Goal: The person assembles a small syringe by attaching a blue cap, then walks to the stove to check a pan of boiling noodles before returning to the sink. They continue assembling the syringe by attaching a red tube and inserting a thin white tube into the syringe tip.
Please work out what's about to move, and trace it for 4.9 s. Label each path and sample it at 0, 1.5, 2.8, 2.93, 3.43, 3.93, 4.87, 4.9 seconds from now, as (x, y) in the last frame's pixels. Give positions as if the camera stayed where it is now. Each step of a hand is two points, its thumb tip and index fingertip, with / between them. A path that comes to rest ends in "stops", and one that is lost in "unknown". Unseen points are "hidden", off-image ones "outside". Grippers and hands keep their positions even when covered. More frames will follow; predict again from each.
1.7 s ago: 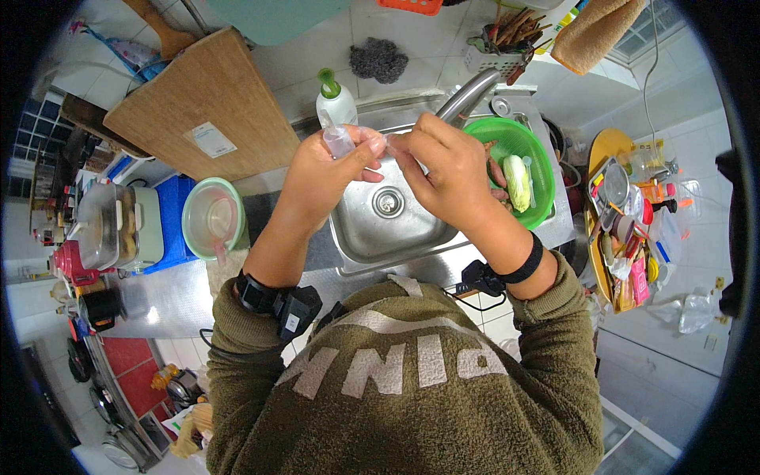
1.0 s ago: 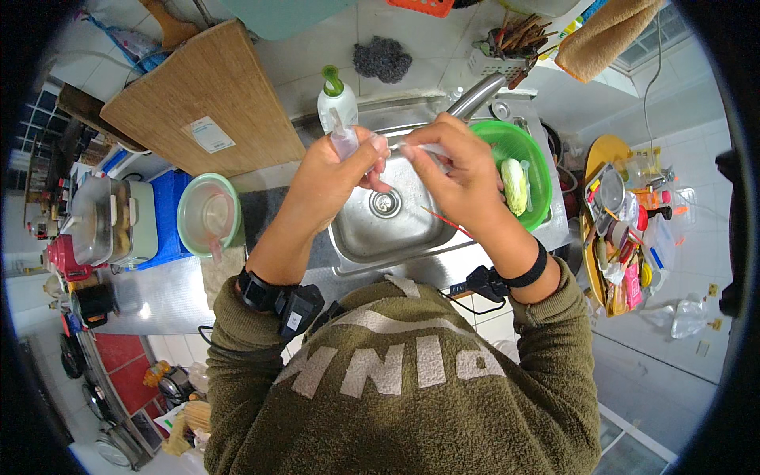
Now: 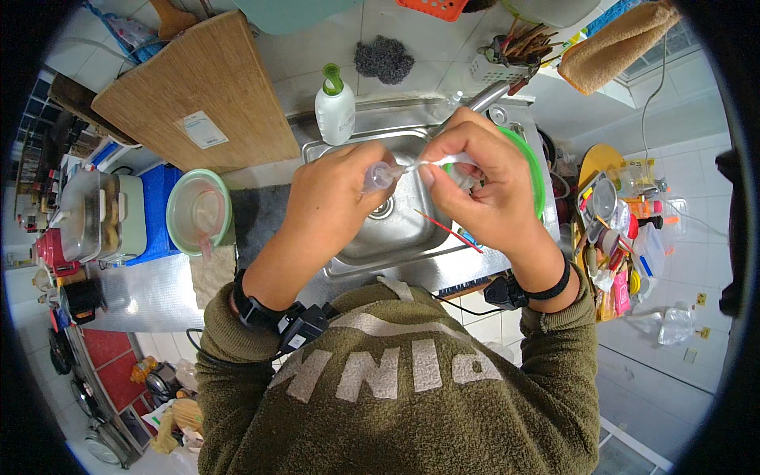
clear plastic syringe: (380, 176) (389, 181) (386, 183) (386, 184) (385, 185) (381, 184) (346, 156) (345, 157)
twisted white tissue: (455, 163) (456, 172) (455, 175) (455, 172) (453, 176) (447, 175) (439, 178) (439, 178)
left hand: (391, 181)/(378, 168) (392, 186)/(381, 172) (384, 192)/(372, 178) (385, 193)/(373, 179) (385, 197)/(371, 180) (387, 199)/(371, 177) (355, 135)/(363, 144) (353, 135)/(364, 145)
right hand: (426, 174)/(436, 162) (432, 181)/(439, 169) (426, 191)/(431, 170) (428, 189)/(434, 169) (426, 186)/(434, 179) (412, 184)/(417, 175) (409, 185)/(425, 157) (410, 184)/(426, 158)

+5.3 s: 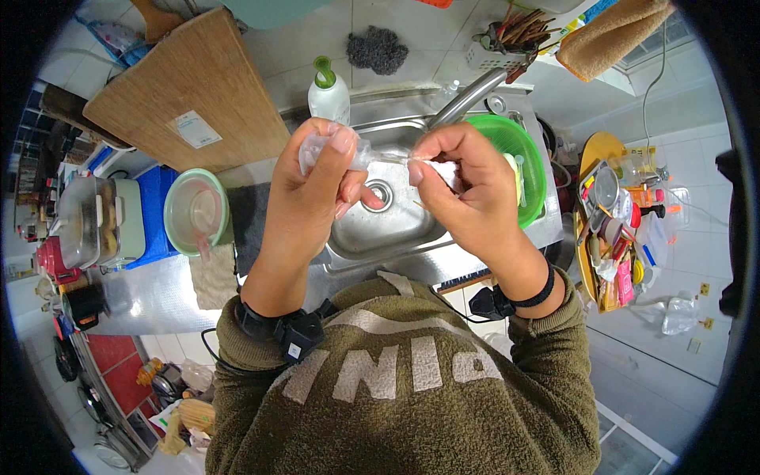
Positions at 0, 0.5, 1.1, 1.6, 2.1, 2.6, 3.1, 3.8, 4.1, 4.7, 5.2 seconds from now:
clear plastic syringe: (332, 152) (336, 155) (333, 158) (332, 159) (332, 162) (330, 165) (327, 165) (328, 166) (327, 167) (330, 169) (324, 167)
twisted white tissue: (442, 172) (431, 201) (431, 201) (432, 198) (438, 171) (436, 190) (441, 175) (435, 172) (436, 179) (439, 174) (437, 173)
left hand: (337, 125)/(355, 138) (343, 130)/(357, 146) (332, 131)/(355, 145) (334, 131)/(354, 145) (335, 135)/(356, 147) (331, 139)/(355, 148) (334, 137)/(343, 166) (333, 140)/(347, 164) (335, 142)/(345, 161) (339, 145)/(349, 155) (331, 144)/(344, 155)
right hand: (411, 168)/(420, 153) (419, 156)/(414, 151) (412, 166)/(410, 157) (406, 164)/(411, 157) (407, 175)/(410, 161) (409, 173)/(419, 149) (405, 177)/(413, 163) (404, 189)/(408, 162) (410, 177)/(419, 157) (410, 178)/(421, 161) (408, 185)/(418, 144)

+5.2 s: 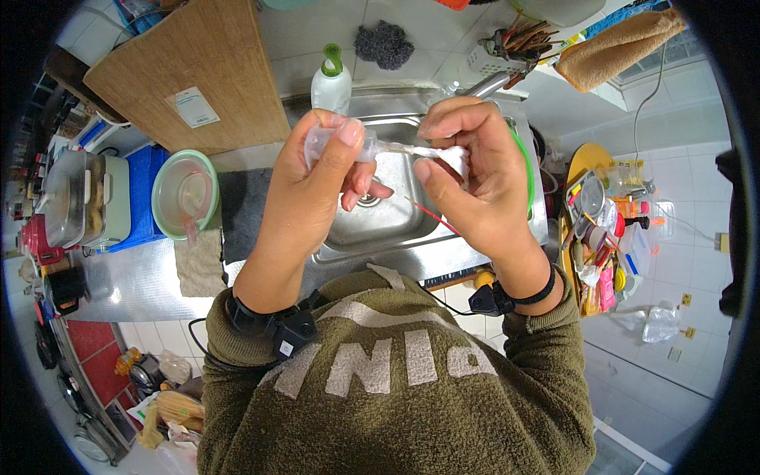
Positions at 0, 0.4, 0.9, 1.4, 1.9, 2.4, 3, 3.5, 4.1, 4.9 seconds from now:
clear plastic syringe: (341, 144) (341, 144) (338, 145) (337, 146) (330, 143) (338, 146) (346, 186) (366, 206) (345, 171) hidden
twisted white tissue: (452, 158) (449, 159) (448, 160) (452, 160) (460, 157) (458, 157) (420, 172) (391, 196) (357, 152) hidden
left hand: (353, 120)/(360, 135) (356, 119)/(358, 135) (352, 119)/(358, 138) (350, 118)/(356, 139) (337, 116)/(355, 129) (351, 118)/(357, 137) (343, 164)/(345, 169) (373, 192)/(375, 194) (348, 156)/(349, 158) (357, 137)/(348, 137)
right hand: (423, 168)/(437, 129) (422, 164)/(449, 135) (419, 160)/(441, 136) (420, 158)/(446, 138) (430, 156)/(460, 139) (422, 158)/(456, 141) (402, 171)/(412, 163) (381, 197)/(387, 188) (516, 143)/(519, 137) (567, 66)/(566, 66)

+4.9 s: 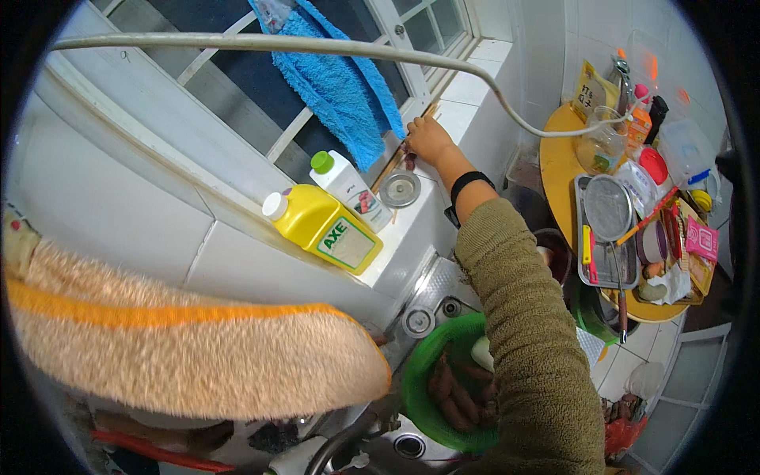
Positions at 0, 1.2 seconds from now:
thin wooden stick: (417, 131) (503, 345)
left hand: (345, 460)/(344, 456) outside
right hand: (416, 144)/(417, 143) (549, 363)/(545, 356)

